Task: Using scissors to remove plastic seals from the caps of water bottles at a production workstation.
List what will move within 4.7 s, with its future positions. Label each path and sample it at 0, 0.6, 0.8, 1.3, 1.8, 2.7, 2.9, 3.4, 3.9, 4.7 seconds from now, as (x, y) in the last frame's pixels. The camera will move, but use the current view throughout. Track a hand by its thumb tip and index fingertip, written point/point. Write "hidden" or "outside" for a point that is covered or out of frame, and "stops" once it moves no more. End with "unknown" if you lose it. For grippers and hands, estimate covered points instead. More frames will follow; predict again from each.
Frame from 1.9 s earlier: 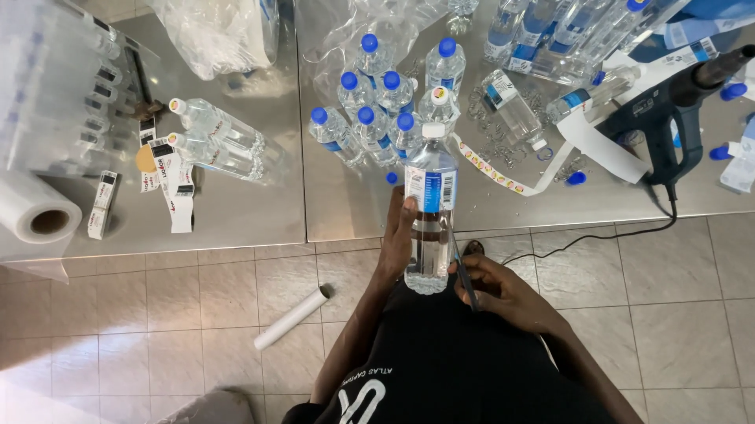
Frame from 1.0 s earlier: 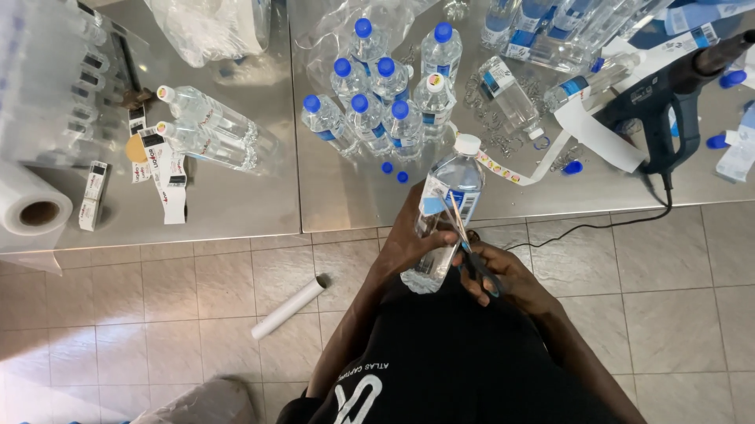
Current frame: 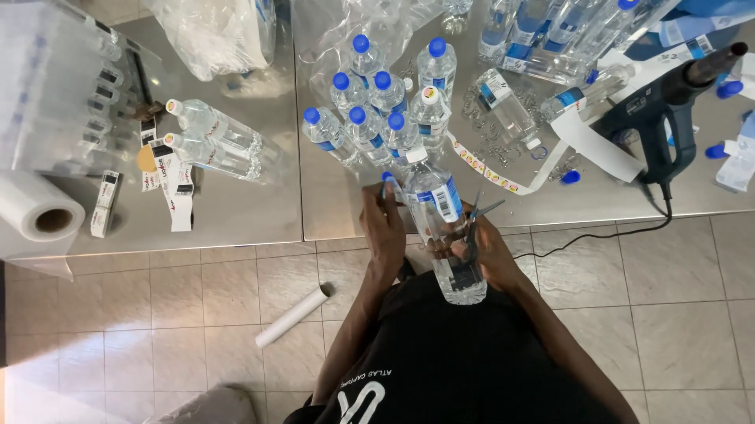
clear water bottle with white cap: (444, 227) (452, 226) (466, 220) (496, 228) (506, 246) (505, 186) (474, 190) (458, 198) stops
dark-handled scissors: (474, 221) (482, 214) (494, 205) (461, 232) (466, 252) (521, 202) (486, 196) (461, 201) (530, 202) (606, 192)
blue plastic bottle label: (439, 201) (442, 194) (429, 192) (474, 182) (462, 151) (369, 230) (369, 242) (297, 218) (339, 171) (348, 168)
left hand: (390, 187)/(391, 189) (429, 200)/(417, 168) (433, 196)/(424, 175) (443, 175)/(454, 163) (435, 130)/(446, 124) (349, 224)/(348, 218) (340, 239)/(342, 232) (292, 244)/(293, 240) (357, 223)/(349, 211) (522, 187)/(527, 168)
right hand: (450, 247)/(453, 206) (477, 231)/(460, 216) (494, 215)/(452, 213) (517, 218)/(451, 217) (500, 213)/(443, 229) (484, 210)/(523, 168) (465, 201)/(495, 171) (452, 212)/(475, 187) (519, 210)/(533, 193) (587, 200)/(611, 184)

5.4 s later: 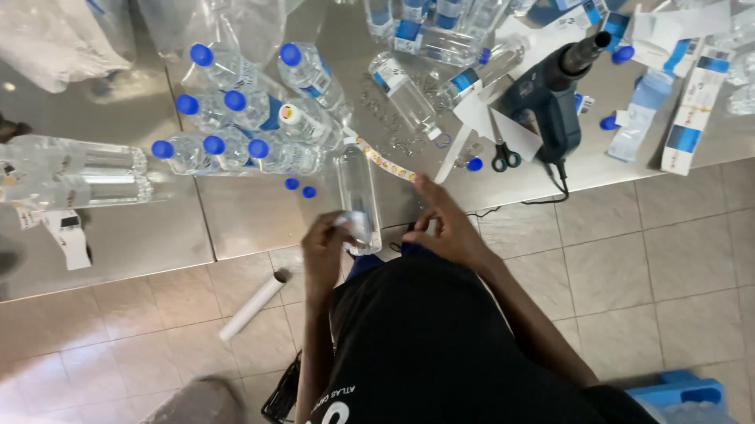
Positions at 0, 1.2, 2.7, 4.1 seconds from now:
blue plastic bottle label: (353, 224) (630, 121) stops
white and blue printed sticker label: (696, 112) (696, 112) (696, 112) (671, 139)
left hand: (349, 224)/(348, 216) (492, 255)/(496, 192) (386, 216)/(379, 194) (640, 127)/(663, 139)
right hand: (406, 240)/(418, 176) (509, 142)/(457, 107) (652, 163)/(679, 136) (674, 174)/(667, 165)

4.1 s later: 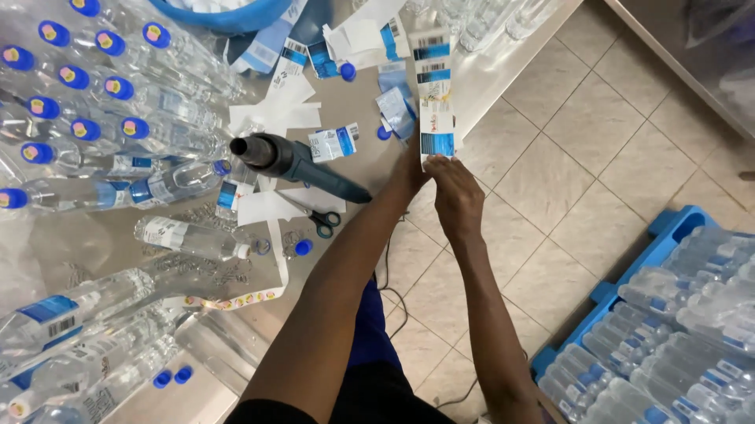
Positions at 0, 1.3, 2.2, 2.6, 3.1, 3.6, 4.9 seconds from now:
white and blue printed sticker label: (435, 112) (478, 210) outside outside outside (315, 422) (211, 423)
white backing paper piece: hidden hidden hidden hidden outside (171, 385) (195, 334)
left hand: (412, 112)/(438, 109) (466, 125)/(468, 124) outside outside outside (146, 391)/(166, 378) outside
right hand: (436, 165)/(423, 162) (560, 239)/(571, 227) outside outside outside outside/(310, 405) outside

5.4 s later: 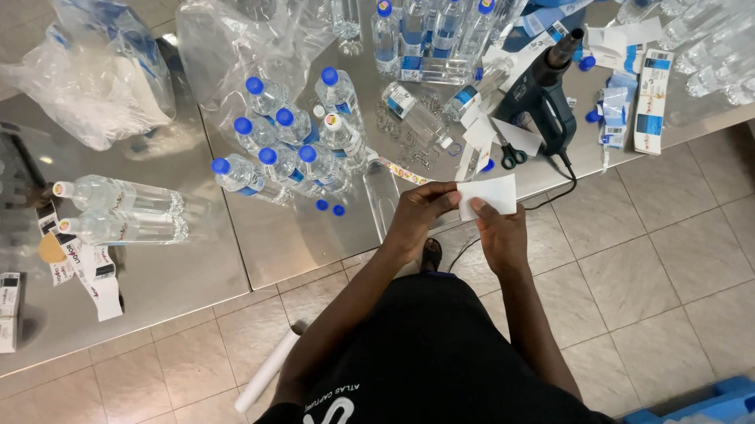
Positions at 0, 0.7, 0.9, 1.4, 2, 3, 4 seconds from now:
white and blue printed sticker label: (486, 192) (485, 185) (483, 192) (493, 193) (496, 184) (494, 186) (520, 184)
left hand: (455, 194)/(456, 185) (453, 188)/(455, 179) (457, 187)/(460, 179) (465, 189)/(463, 181) (465, 187)/(464, 184) (456, 188)/(457, 185) (473, 195)/(473, 188)
right hand: (473, 195)/(476, 182) (471, 197)/(479, 201) (473, 198)/(470, 194) (484, 196)/(486, 200) (486, 197)/(481, 190) (492, 200)/(492, 188) (536, 186)/(528, 167)

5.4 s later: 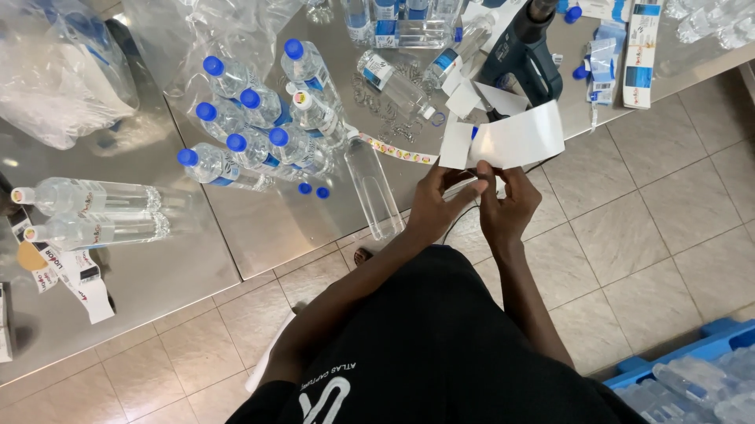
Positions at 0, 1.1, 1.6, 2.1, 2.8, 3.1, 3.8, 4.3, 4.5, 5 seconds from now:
white and blue printed sticker label: (513, 139) (499, 139) (509, 137) (510, 156) (529, 146) (536, 143) (564, 153) (518, 104) (471, 148) (397, 189)
white backing paper sheet: (455, 145) (446, 140) (467, 122) (462, 131) (471, 128) (460, 100) stops
small white backing paper square: hidden hidden hidden hidden hidden (490, 158) (471, 145) (438, 124) stops
left hand: (480, 188)/(470, 156) (427, 147)/(435, 139) (483, 181)/(477, 146) (458, 173)/(464, 157) (458, 157)/(465, 145) (484, 164)/(488, 137) (460, 141)/(466, 128) (498, 173)/(478, 107) (462, 177)/(445, 123) (410, 222)/(409, 172)
right hand: (485, 165)/(491, 162) (513, 160)/(517, 144) (506, 155)/(512, 147) (483, 165)/(498, 151) (514, 164)/(542, 133) (527, 156)/(545, 131) (565, 163)/(571, 140) (520, 147)/(512, 142) (476, 163)/(459, 145) (417, 208)/(416, 176)

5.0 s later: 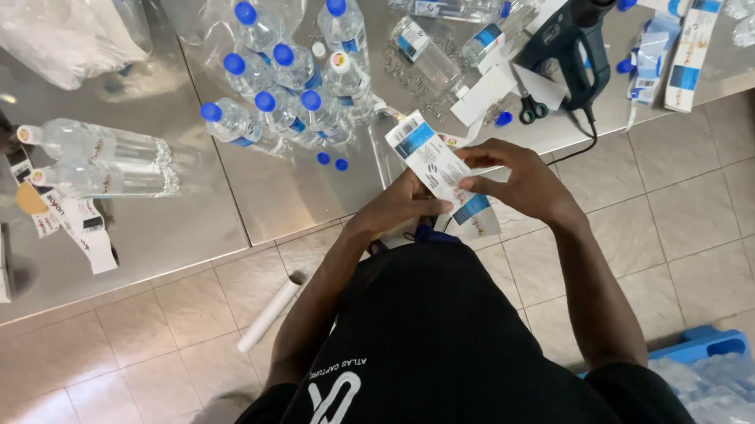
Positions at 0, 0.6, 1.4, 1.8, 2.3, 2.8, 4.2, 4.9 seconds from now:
clear water bottle with white cap: (390, 155) (390, 155) (390, 155) (390, 155) (390, 155) (390, 155) (402, 177) (396, 171)
white and blue printed sticker label: (439, 168) (428, 180) (390, 134) (396, 131) (398, 130) (398, 129) (399, 146) (388, 146)
left hand: (450, 205)/(451, 151) (399, 201)/(405, 181) (374, 134)/(373, 147) (377, 136)/(374, 140) (374, 133)/(373, 139) (376, 133)/(374, 138) (373, 158)/(369, 155) (370, 157)/(366, 160)
right hand: (460, 191)/(462, 157) (444, 157)/(451, 169) (403, 131)/(417, 143) (407, 125)/(412, 129) (408, 131)/(413, 130) (406, 130)/(410, 132) (408, 143)/(413, 143) (398, 140)/(405, 134)

